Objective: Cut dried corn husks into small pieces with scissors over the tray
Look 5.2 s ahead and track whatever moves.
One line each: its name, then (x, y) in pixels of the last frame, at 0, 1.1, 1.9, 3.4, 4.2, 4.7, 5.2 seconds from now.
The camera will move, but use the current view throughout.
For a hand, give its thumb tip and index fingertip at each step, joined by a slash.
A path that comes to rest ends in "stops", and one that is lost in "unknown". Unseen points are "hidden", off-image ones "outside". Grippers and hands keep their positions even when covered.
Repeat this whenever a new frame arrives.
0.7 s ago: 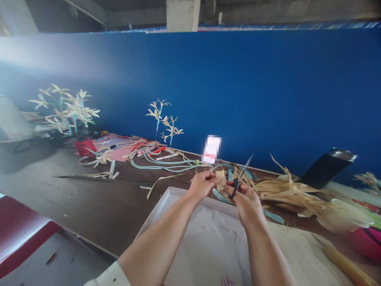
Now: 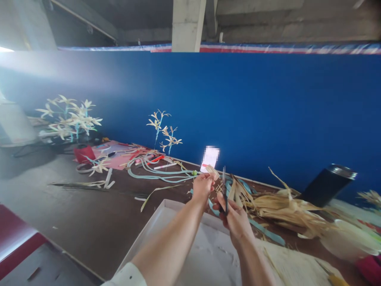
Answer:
black-handled scissors: (225, 191) (218, 204) (218, 204) (223, 203) (226, 207) stops
right hand: (219, 197)/(215, 203) (211, 204)/(211, 210) (212, 202)/(213, 213) (216, 204)/(216, 213) (219, 206)/(221, 218) unknown

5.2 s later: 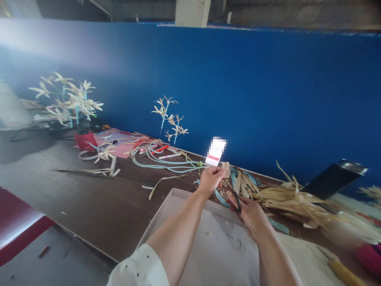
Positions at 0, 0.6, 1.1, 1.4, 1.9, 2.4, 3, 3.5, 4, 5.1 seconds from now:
left hand: (226, 169)/(225, 175) (226, 169)/(224, 175) (228, 172)/(226, 177) (227, 172)/(226, 177) (232, 173)/(228, 178) (235, 176)/(230, 181) (230, 173)/(227, 177) unknown
right hand: (229, 195)/(229, 202) (229, 196)/(229, 205) (231, 195)/(231, 204) (230, 194)/(230, 203) (230, 194)/(229, 204) (231, 192)/(230, 202) (232, 193)/(232, 203) (232, 194)/(235, 207) (232, 195)/(235, 208) (230, 196)/(232, 206)

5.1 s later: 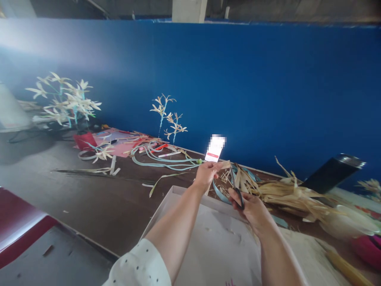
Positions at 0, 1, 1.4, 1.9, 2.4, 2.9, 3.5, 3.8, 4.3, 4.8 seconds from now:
folded piece of dried corn husk: hidden (226, 169) (226, 169) (226, 167) (226, 164) (227, 164) (227, 164) (227, 165) (222, 167) (219, 163)
right hand: (229, 191)/(231, 202) (235, 193)/(235, 203) (235, 193)/(235, 203) (235, 193)/(236, 204) (232, 194)/(235, 206) (231, 196)/(234, 208) (231, 195)/(232, 207) (230, 195)/(235, 208) (230, 200)/(238, 212) (235, 195)/(238, 205)

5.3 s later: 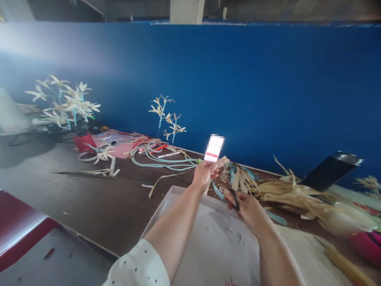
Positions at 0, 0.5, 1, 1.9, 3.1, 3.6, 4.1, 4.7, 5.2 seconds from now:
left hand: (216, 163)/(215, 165) (219, 163)/(217, 165) (221, 163)/(218, 165) (226, 167)/(222, 171) (224, 167)/(222, 170) (225, 166)/(222, 171) (219, 162)/(216, 165) (225, 164)/(221, 167) (225, 164)/(221, 167)

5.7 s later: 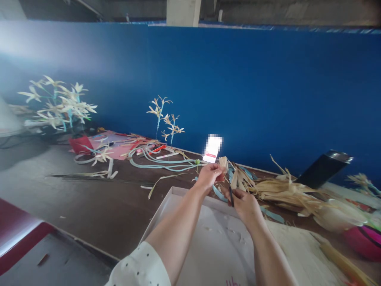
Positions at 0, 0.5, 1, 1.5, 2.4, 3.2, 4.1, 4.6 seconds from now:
black-handled scissors: (230, 191) (232, 191) (233, 189) (233, 188) (258, 184) (256, 182) (269, 188) (270, 187)
folded piece of dried corn husk: (223, 164) (223, 165) (226, 166) (225, 166) (223, 168) (240, 181) (255, 180) (256, 180)
left hand: (227, 166)/(223, 170) (227, 167)/(222, 170) (227, 170)/(224, 172) (227, 170)/(224, 172) (223, 168)/(221, 170) (241, 184)/(235, 180) (227, 193)/(228, 196) (226, 192)/(227, 194)
right hand: (227, 193)/(229, 202) (227, 194)/(233, 204) (228, 193)/(232, 203) (228, 193)/(231, 203) (245, 183)/(247, 187) (240, 185)/(243, 182) (252, 183)/(256, 185) (252, 183)/(256, 184)

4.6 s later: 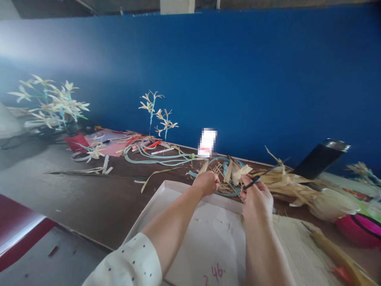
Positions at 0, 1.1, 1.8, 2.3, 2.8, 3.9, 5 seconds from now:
left hand: (219, 184)/(219, 186) (223, 198)/(221, 195) (220, 186)/(219, 187) (221, 187)/(221, 188) (221, 184)/(222, 184) (223, 174)/(222, 176) (220, 188)/(223, 186)

